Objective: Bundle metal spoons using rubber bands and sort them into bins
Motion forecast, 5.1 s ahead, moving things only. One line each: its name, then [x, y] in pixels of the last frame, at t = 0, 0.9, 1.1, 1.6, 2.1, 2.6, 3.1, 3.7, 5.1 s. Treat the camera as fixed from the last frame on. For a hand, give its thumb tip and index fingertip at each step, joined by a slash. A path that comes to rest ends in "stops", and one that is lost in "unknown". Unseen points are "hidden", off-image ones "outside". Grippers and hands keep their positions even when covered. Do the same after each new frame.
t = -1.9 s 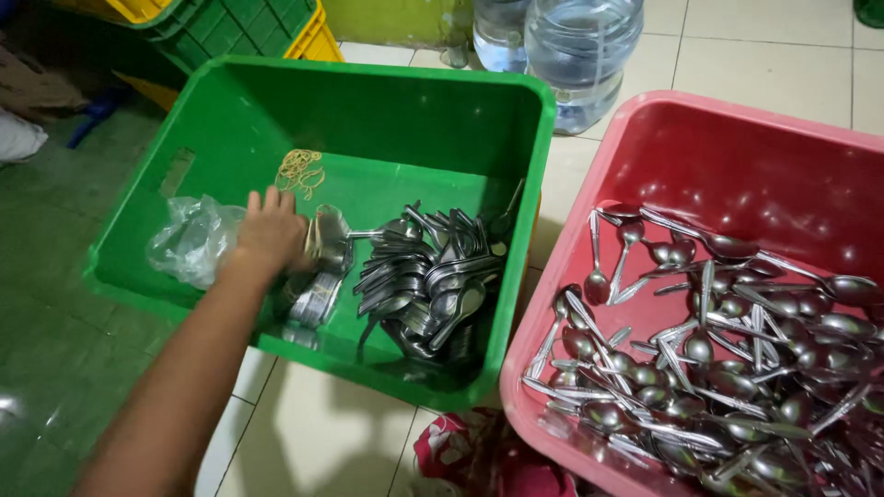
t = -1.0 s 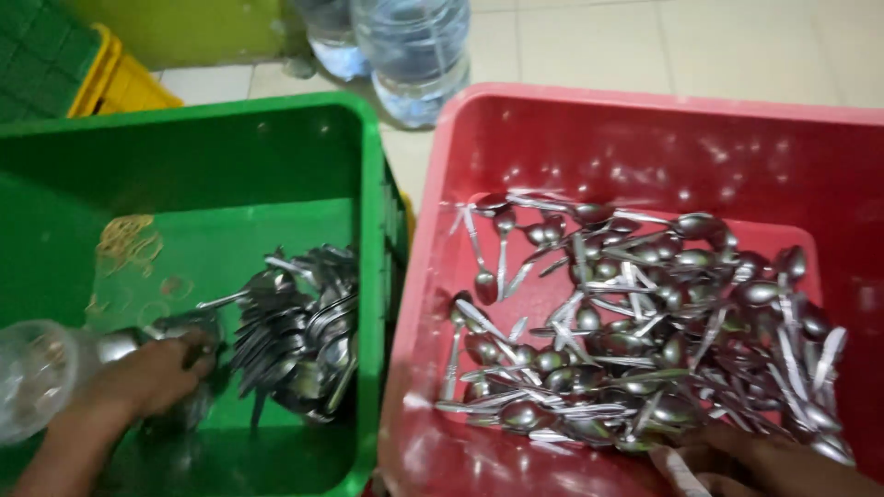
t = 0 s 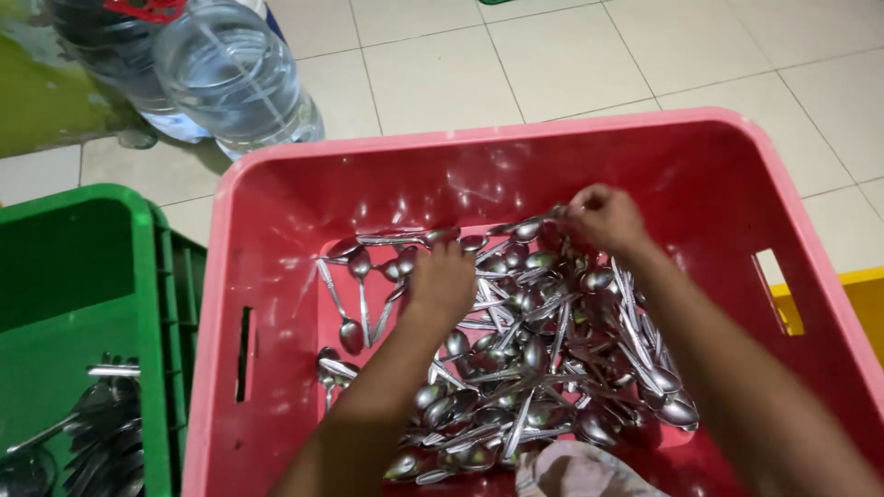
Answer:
stack of nested metal spoons: [555, 221] [629, 274] [647, 266] [672, 270] [668, 273] [664, 277] [662, 286] [631, 268] [655, 281]
left hand: [462, 275]/[462, 260] [584, 341]/[575, 332] [595, 337]/[579, 337] [574, 299]/[561, 308] [547, 293]/[534, 308] [520, 298]/[520, 303] [511, 269]/[504, 246] [591, 237]/[590, 248] [536, 248]/[527, 233]
right hand: [562, 221]/[569, 213] [618, 256]/[612, 234] [667, 243]/[637, 206] [682, 219]/[663, 185] [680, 219]/[669, 198] [626, 254]/[644, 232] [666, 223]/[649, 225] [620, 242]/[615, 234] [638, 243]/[634, 236]

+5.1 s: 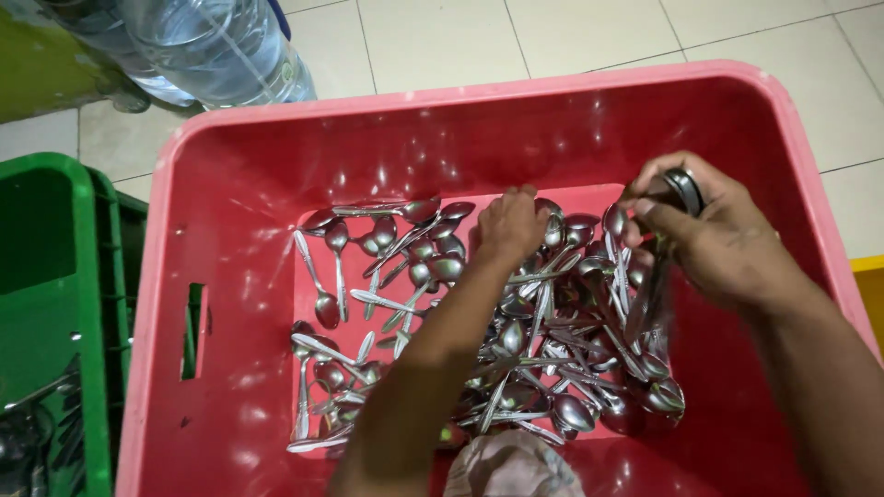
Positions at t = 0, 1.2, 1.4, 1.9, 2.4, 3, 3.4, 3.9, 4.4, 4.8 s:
stack of nested metal spoons: [658, 248] [608, 268] [616, 264] [603, 319] [638, 276] [569, 317] [639, 260] [604, 276] [657, 250] [681, 255]
metal spoon: [388, 210] [387, 221] [430, 211] [566, 274] hidden hidden hidden hidden hidden hidden
left hand: [539, 214]/[530, 199] [395, 223]/[399, 215] [430, 224]/[430, 217] [560, 309]/[532, 306] [538, 291]/[504, 320] [538, 315]/[514, 317] [475, 275]/[482, 292] [464, 259]/[507, 295] [567, 302]/[581, 340] [440, 221]/[437, 207]
right hand: [641, 206]/[637, 198] [601, 265]/[582, 242] [579, 248]/[580, 231] [556, 259]/[554, 237] [665, 210]/[647, 202] [533, 281]/[551, 271] [667, 185]/[653, 184] [649, 184]/[620, 188] [710, 196]/[725, 164] [682, 191]/[705, 183]

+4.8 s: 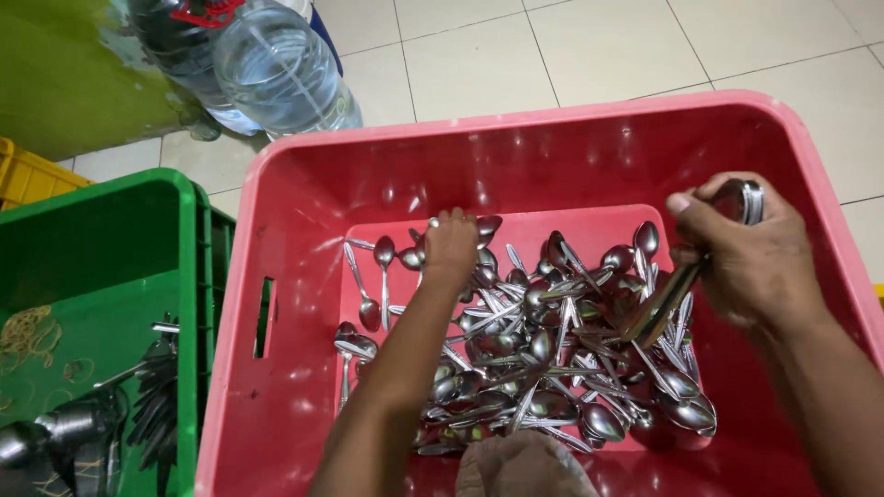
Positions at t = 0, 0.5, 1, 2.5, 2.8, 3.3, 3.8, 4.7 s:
stack of nested metal spoons: [687, 262] [658, 267] [662, 282] [615, 285] [616, 285] [633, 284] [609, 296] [607, 304]
left hand: [465, 237]/[462, 225] [577, 241]/[575, 249] [453, 237]/[424, 230] [508, 218]/[514, 220] [555, 238]/[568, 246] [489, 225]/[492, 231] [574, 254]/[575, 250] [536, 267]/[533, 253]
right hand: [685, 204]/[706, 197] [628, 238]/[648, 215] [664, 231]/[646, 198] [588, 262]/[603, 242] [613, 250]/[613, 238] [605, 249]/[604, 238] [585, 282]/[586, 262] [579, 309]/[589, 272]

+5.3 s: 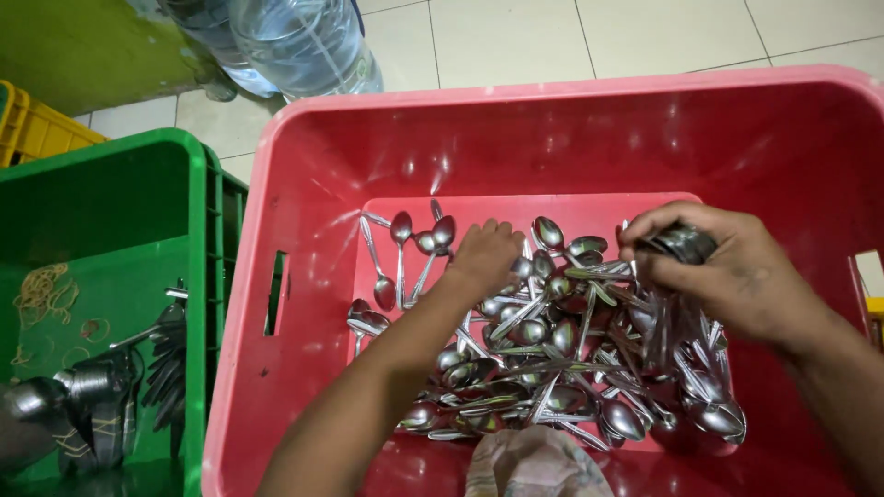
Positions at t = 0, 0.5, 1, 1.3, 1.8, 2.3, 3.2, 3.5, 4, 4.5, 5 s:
stack of nested metal spoons: [670, 290] [597, 300] [680, 281] [685, 278] [678, 283] [674, 282] [697, 268] [712, 265] [703, 262] [697, 271] [681, 275]
left hand: [510, 278]/[513, 246] [568, 263]/[586, 247] [531, 216]/[525, 225] [581, 196]/[579, 197] [546, 235]/[535, 221] [549, 222]/[535, 232] [532, 285]/[532, 277] [589, 250]/[582, 268] [588, 246]/[590, 245] [597, 258]/[570, 259] [598, 244]/[587, 246]
right hand: [650, 271]/[631, 236] [577, 319]/[583, 270] [678, 264]/[659, 216] [645, 259]/[661, 228] [664, 233]/[650, 211] [640, 250]/[647, 232] [705, 223]/[702, 192] [686, 217]/[699, 198] [718, 198]/[733, 171] [655, 244]/[678, 211] [691, 244]/[694, 211]

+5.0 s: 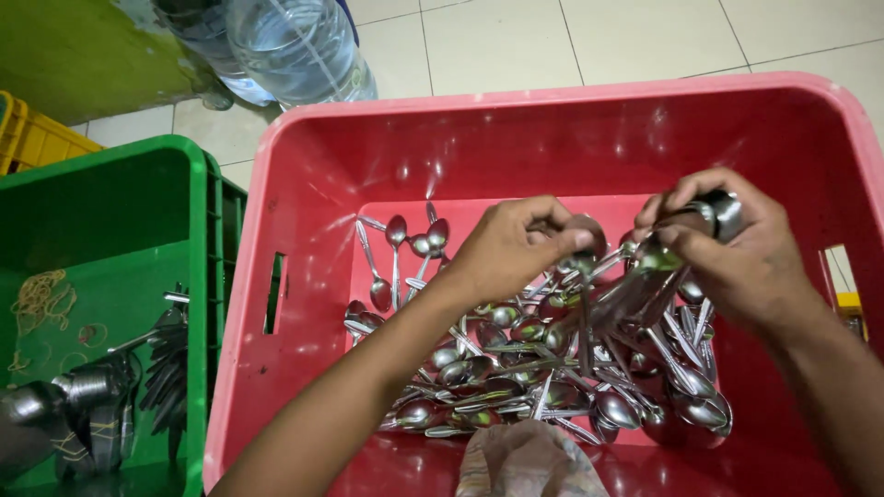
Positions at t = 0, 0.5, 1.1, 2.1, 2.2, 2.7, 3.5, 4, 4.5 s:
stack of nested metal spoons: [663, 269] [650, 289] [657, 300] [639, 298] [634, 300] [635, 293] [625, 327] [646, 276] [644, 308]
metal spoon: [428, 255] [428, 255] [428, 255] [428, 255] [432, 253] [442, 259] [442, 262] [576, 248] hidden
left hand: [583, 241]/[573, 243] [665, 225]/[642, 245] [473, 257]/[472, 253] [440, 271]/[459, 247] [434, 273]/[447, 253] [557, 261]/[562, 219] [450, 267]/[431, 255] [557, 282]/[561, 282] [432, 249]/[439, 224]
right hand: [672, 240]/[674, 208] [656, 256]/[652, 214] [651, 271]/[629, 222] [624, 273]/[616, 244] [612, 278]/[610, 253] [609, 282]/[618, 246] [610, 303]/[594, 274] [638, 249]/[645, 219] [652, 283]/[633, 242]

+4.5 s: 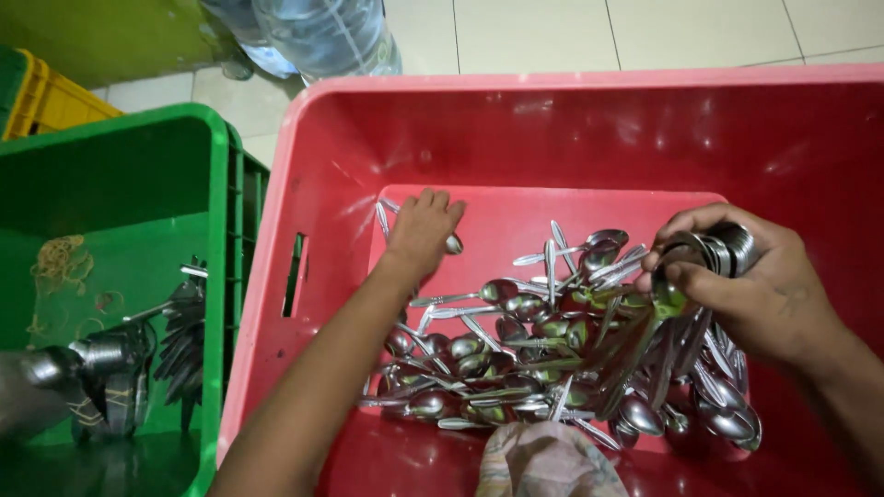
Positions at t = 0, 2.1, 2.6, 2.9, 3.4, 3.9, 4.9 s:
stack of nested metal spoons: [677, 311] [543, 396] [595, 338] [592, 326] [604, 326] [593, 321] [587, 352]
left hand: [448, 233]/[458, 207] [504, 419]/[576, 346] [543, 365]/[541, 343] [571, 350]/[548, 351] [572, 368]/[550, 345] [582, 370]/[568, 387] [579, 380]/[568, 416]

